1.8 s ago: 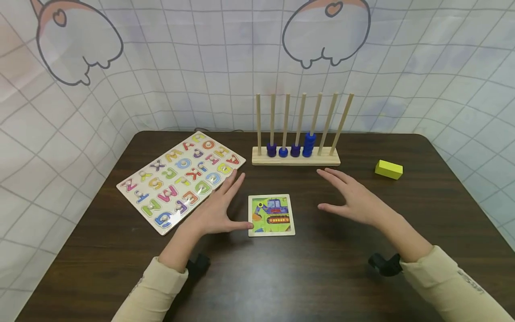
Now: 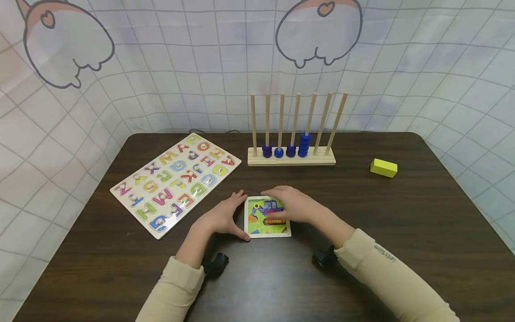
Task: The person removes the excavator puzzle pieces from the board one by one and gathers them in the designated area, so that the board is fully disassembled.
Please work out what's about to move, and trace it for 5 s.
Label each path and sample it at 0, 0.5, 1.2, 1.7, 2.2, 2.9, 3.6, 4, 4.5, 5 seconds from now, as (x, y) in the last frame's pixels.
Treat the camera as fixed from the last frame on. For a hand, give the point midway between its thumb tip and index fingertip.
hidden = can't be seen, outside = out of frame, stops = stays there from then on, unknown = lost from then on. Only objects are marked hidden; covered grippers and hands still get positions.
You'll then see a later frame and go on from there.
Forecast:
right hand: (263, 204) (255, 207) (248, 208) (247, 210) (247, 210) (252, 209) stops

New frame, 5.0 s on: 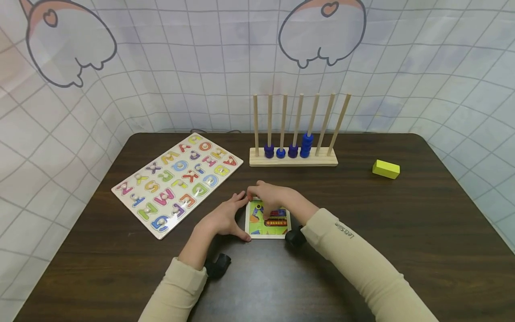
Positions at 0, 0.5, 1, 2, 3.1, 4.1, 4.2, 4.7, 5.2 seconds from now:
green corner puzzle piece with excavator arm: (256, 206) (256, 206) (256, 206) (256, 203) (260, 201) (290, 201) (294, 201) (308, 199) (313, 197)
right hand: (257, 209) (257, 209) (257, 208) (255, 204) (260, 200) (290, 200) (294, 200) (307, 197) (312, 196)

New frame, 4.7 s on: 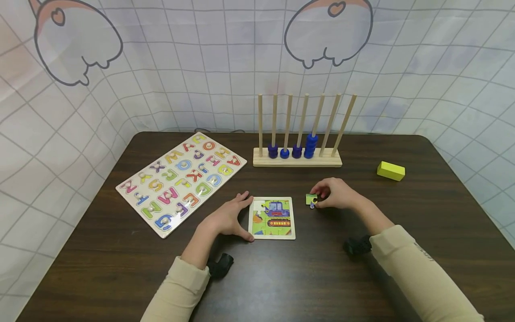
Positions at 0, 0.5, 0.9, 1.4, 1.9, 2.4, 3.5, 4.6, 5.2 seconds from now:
right hand: (310, 198) (316, 197) (316, 196) (315, 195) (304, 195) (287, 200) (267, 205) stops

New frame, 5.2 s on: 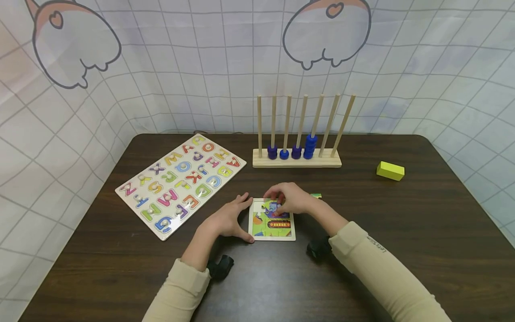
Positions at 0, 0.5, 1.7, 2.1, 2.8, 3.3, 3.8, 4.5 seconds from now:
edge puzzle piece with blue cab window: (271, 206) (271, 206) (272, 205) (274, 204) (296, 199) (319, 196) (337, 197) (338, 199)
right hand: (267, 205) (268, 205) (270, 206) (274, 203) (296, 198) (319, 195) (336, 196) (338, 197)

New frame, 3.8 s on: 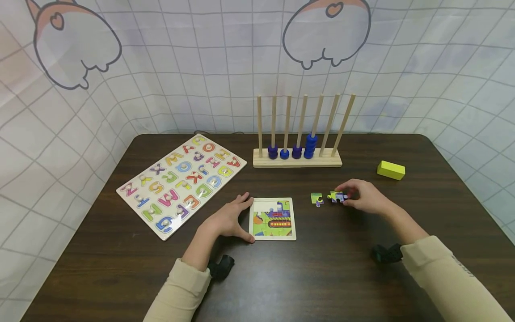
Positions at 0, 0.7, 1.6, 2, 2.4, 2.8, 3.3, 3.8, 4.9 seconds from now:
right hand: (336, 195) (338, 197) (336, 195) (327, 194) (313, 195) (297, 197) (284, 202) (280, 207) (280, 209)

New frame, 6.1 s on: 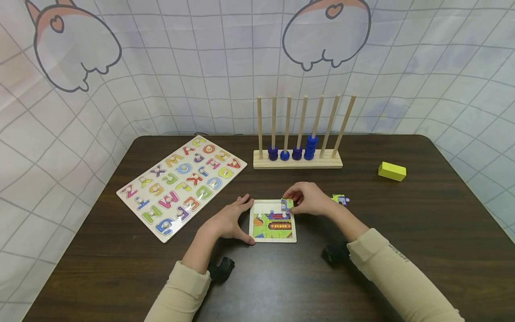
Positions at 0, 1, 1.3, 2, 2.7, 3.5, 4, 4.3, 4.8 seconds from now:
green corner puzzle piece with purple cab edge: (287, 205) (333, 201) (345, 201) (363, 200) stops
right hand: (285, 203) (330, 198) (343, 198) (358, 198) (357, 197) (329, 197) (306, 199) (292, 202) (274, 208)

